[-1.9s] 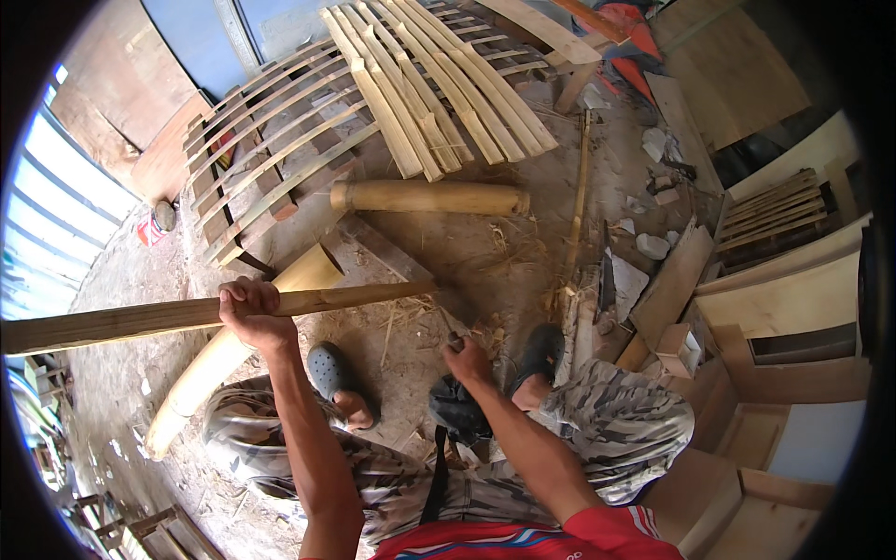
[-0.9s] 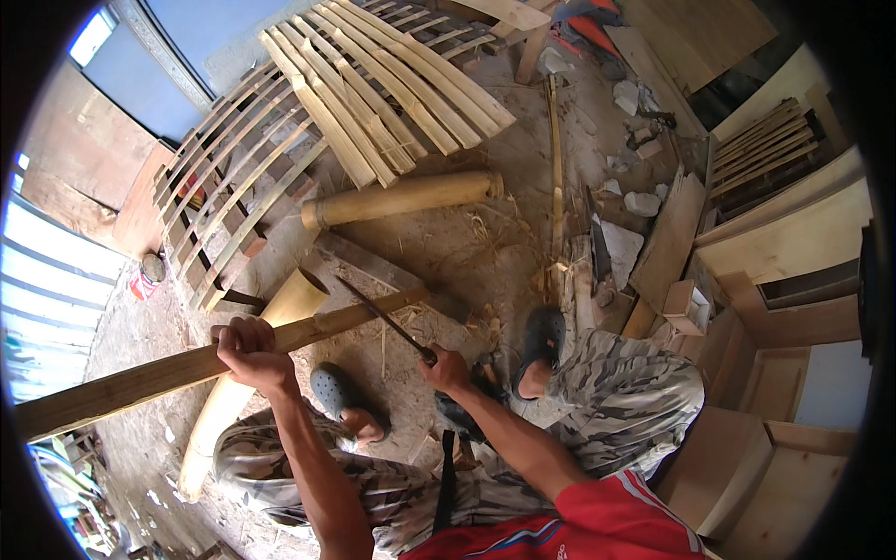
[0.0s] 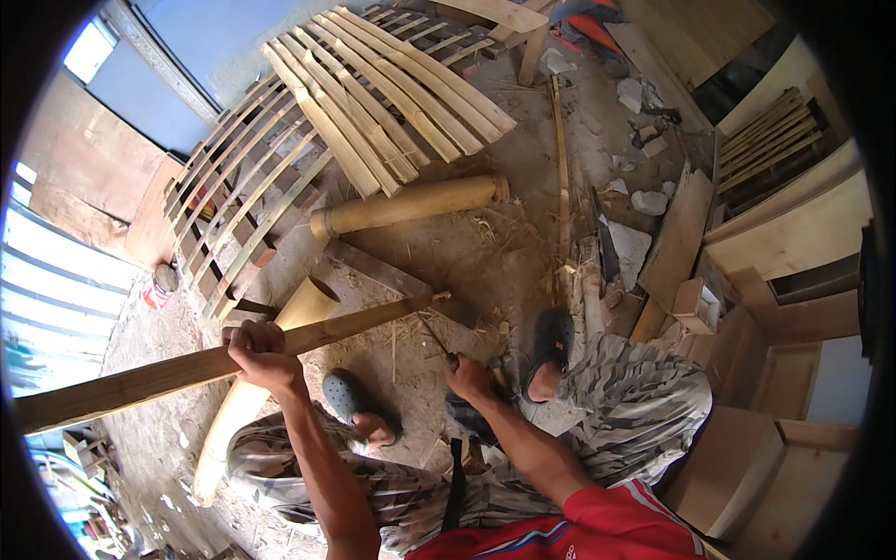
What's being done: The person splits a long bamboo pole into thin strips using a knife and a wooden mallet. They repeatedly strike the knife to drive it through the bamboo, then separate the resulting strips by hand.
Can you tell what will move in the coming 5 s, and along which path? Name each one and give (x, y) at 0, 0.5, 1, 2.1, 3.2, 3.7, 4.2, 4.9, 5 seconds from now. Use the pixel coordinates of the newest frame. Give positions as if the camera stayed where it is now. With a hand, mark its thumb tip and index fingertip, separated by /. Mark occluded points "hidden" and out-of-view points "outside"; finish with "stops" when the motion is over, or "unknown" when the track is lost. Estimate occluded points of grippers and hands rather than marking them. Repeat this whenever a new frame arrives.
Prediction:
long flat bamboo strip: (291, 340) (292, 344) (288, 344) (289, 352) (261, 371) (288, 361) (285, 363) (289, 354) (292, 352)
long dark-bladed knife: (435, 337) (432, 329) (448, 343) (461, 328) (332, 346) (376, 334) (337, 356) (361, 355) (413, 331)
left hand: (233, 331)/(248, 351) (232, 336)/(246, 350) (229, 334)/(247, 350) (224, 344)/(245, 360) (228, 355)/(254, 368) (227, 353)/(255, 365) (223, 359)/(250, 374) (223, 348)/(248, 363) (226, 345)/(251, 361)
right hand: (451, 369)/(460, 361) (451, 368)/(464, 362) (448, 371)/(457, 368) (467, 369)/(474, 366) (384, 395)/(394, 384) (412, 386)/(422, 377) (396, 404)/(409, 395) (422, 389)/(431, 379) (436, 380)/(445, 374)

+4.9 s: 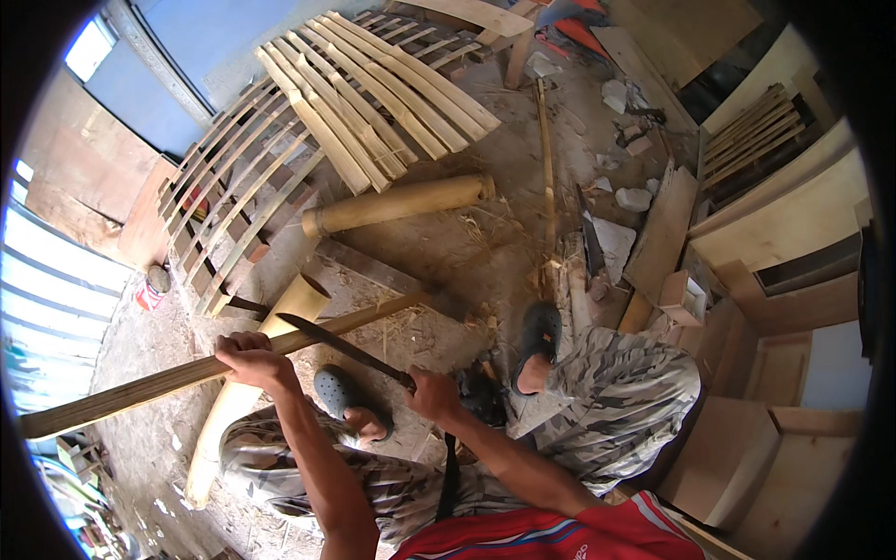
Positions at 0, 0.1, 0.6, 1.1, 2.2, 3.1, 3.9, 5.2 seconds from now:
long flat bamboo strip: (280, 344) (283, 342) (280, 346) (283, 341) (267, 341) (200, 308) (203, 333) (195, 346)
long dark-bladed knife: (350, 350) (401, 327) (388, 336) (368, 334) (441, 339) (306, 314) (267, 337) (385, 323)
left hand: (217, 338)/(240, 353) (219, 335)/(243, 351) (216, 337)/(239, 355) (221, 333)/(242, 351) (202, 378)/(232, 332) (128, 318)/(160, 280) (134, 347)/(166, 330) (128, 353)/(161, 344)
right hand: (410, 383)/(419, 373) (424, 374)/(432, 369) (422, 381)/(432, 376) (416, 375)/(425, 368) (439, 370)/(454, 370) (354, 384)/(371, 375) (332, 405)/(346, 391) (401, 375)/(413, 368)

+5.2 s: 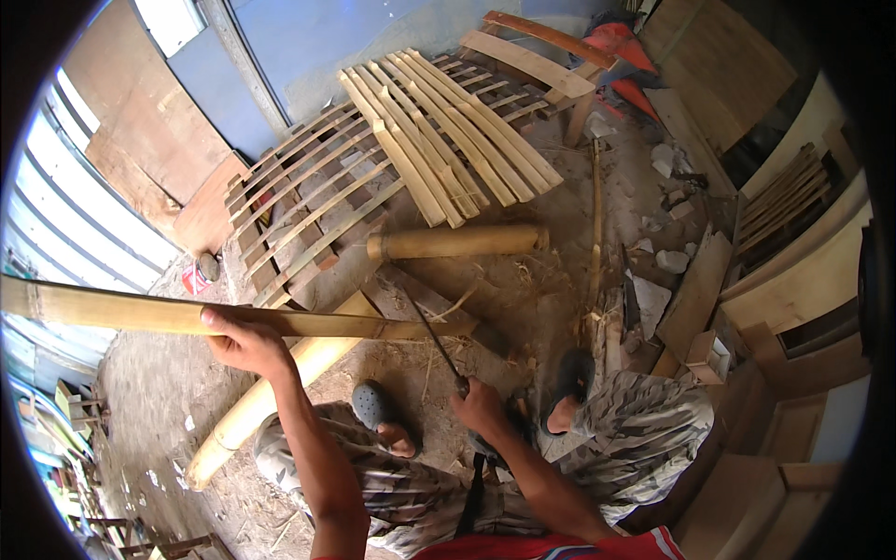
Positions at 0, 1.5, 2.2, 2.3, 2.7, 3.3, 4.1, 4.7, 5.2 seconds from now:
long flat bamboo strip: (273, 322) (298, 330) (312, 335) (311, 336) (311, 333) (302, 334) (302, 322) (300, 323) (308, 321)
long dark-bladed knife: (438, 343) (452, 356) (459, 345) (436, 339) (414, 340) (494, 353) (460, 357) (347, 346) (362, 332)
left hand: (204, 310)/(236, 313) (182, 323)/(198, 309) (177, 332)/(207, 330) (177, 334)/(206, 332) (181, 329)/(209, 326) (186, 329)/(216, 329) (200, 313)/(213, 292) (198, 310)/(218, 299) (206, 311)/(228, 301)
right hand: (445, 392)/(457, 387) (470, 391)/(479, 386) (472, 375)/(482, 371) (470, 378)/(478, 374) (460, 380)/(465, 370) (503, 392)/(509, 394) (459, 376)/(470, 373) (400, 398)/(411, 387) (411, 384)/(420, 378)

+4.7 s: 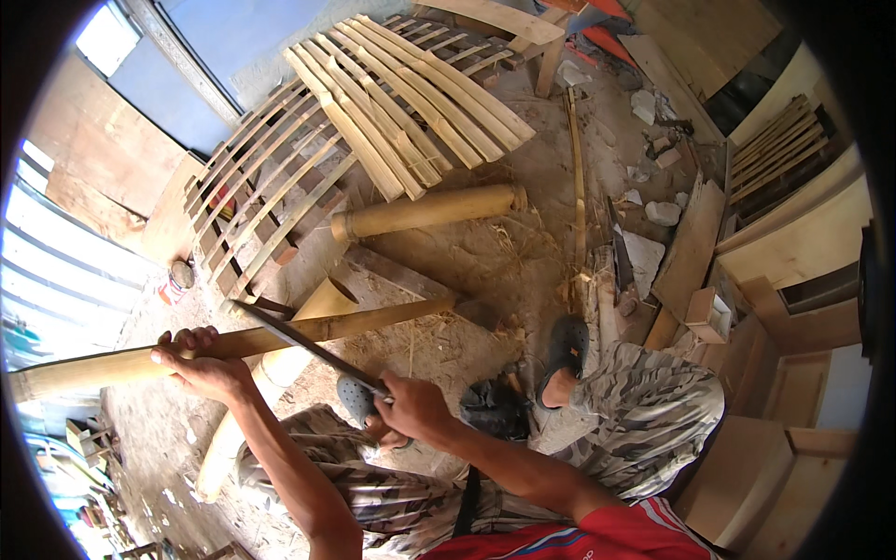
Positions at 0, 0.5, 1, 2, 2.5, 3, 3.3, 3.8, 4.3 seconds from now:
long flat bamboo strip: (255, 340) (260, 339) (261, 334) (246, 339) (240, 347) (329, 314) (357, 318) (348, 323) (269, 337)
long dark-bladed knife: (316, 349) (330, 330) (315, 340) (357, 345) (447, 361) (588, 279) (630, 282) (621, 283) (539, 310)
left hand: (148, 351)/(168, 331) (153, 353)/(175, 333) (150, 348)/(172, 326) (153, 333)/(188, 337) (154, 346)/(188, 357) (189, 343)/(218, 349) (205, 345)/(236, 323) (201, 359)/(224, 332) (157, 389)/(190, 360)
right hand: (380, 398)/(391, 384) (389, 381)/(399, 373) (388, 385)/(398, 375) (380, 397)/(394, 385) (444, 379)/(455, 375) (547, 305)/(542, 310) (589, 297)/(577, 294) (574, 291)/(570, 289) (515, 320)/(512, 322)

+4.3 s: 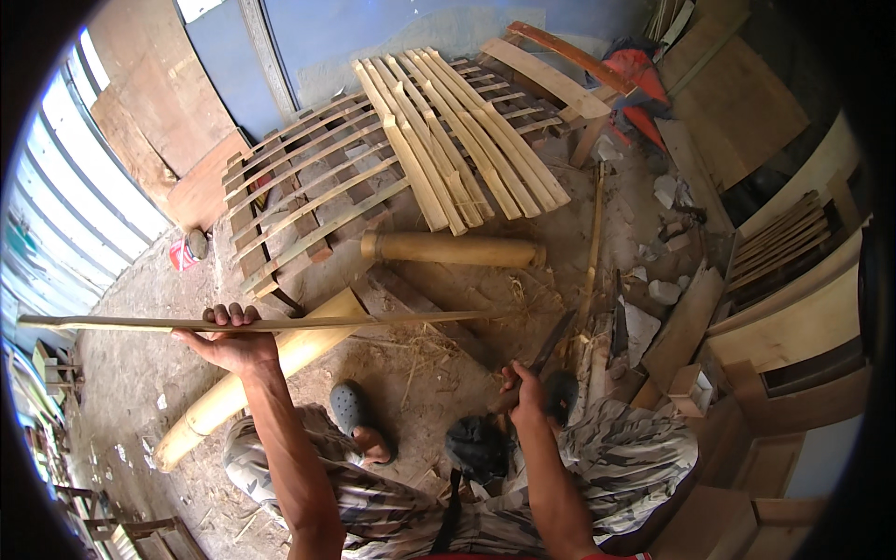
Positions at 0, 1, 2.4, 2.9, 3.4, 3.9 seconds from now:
long flat bamboo strip: (301, 322) (259, 335) (266, 345) (263, 348) (264, 343) (267, 341)
long dark-bladed knife: (540, 357) (301, 350) (312, 350) (371, 352) (351, 356) (371, 362)
left hand: (172, 337)/(214, 321) (174, 354)/(221, 333) (168, 363)/(219, 341) (169, 361)/(217, 342) (164, 356)/(208, 338) (162, 357)/(209, 337)
right hand: (518, 362)/(513, 364) (357, 430)/(372, 414) (380, 426)/(390, 409) (404, 413)/(415, 403) (400, 414)/(410, 404) (422, 408)/(431, 398)

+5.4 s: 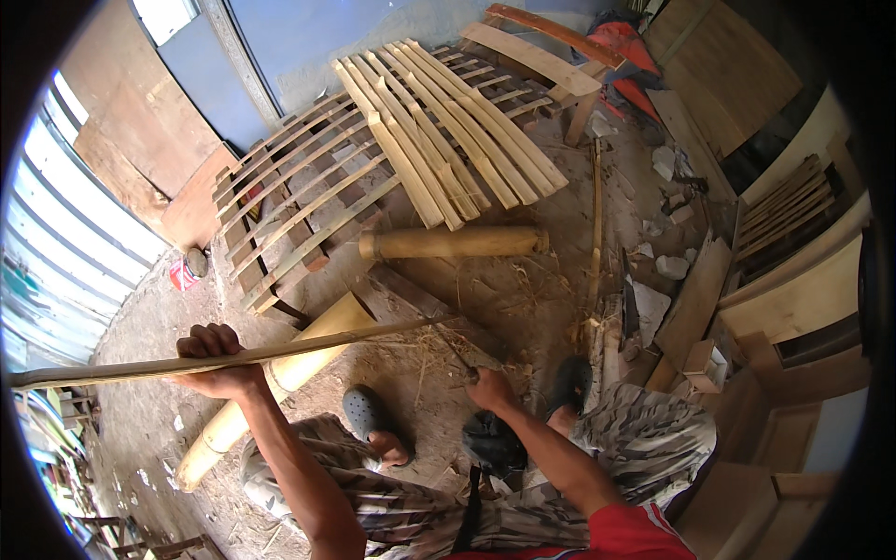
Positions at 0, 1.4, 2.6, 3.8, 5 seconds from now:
long flat bamboo strip: (266, 353) (279, 348) (260, 327) (268, 353) (267, 357)
long dark-bladed knife: (452, 347) (434, 344) (486, 372) (340, 358) (342, 352)
left hand: (159, 375)/(203, 362) (164, 377)/(212, 354) (160, 354)/(178, 313) (182, 338)/(214, 352) (192, 339)/(221, 363)
right hand: (470, 385)/(477, 378) (448, 390)/(458, 383) (478, 388)/(488, 388) (384, 414)/(396, 402) (386, 414)/(395, 406)

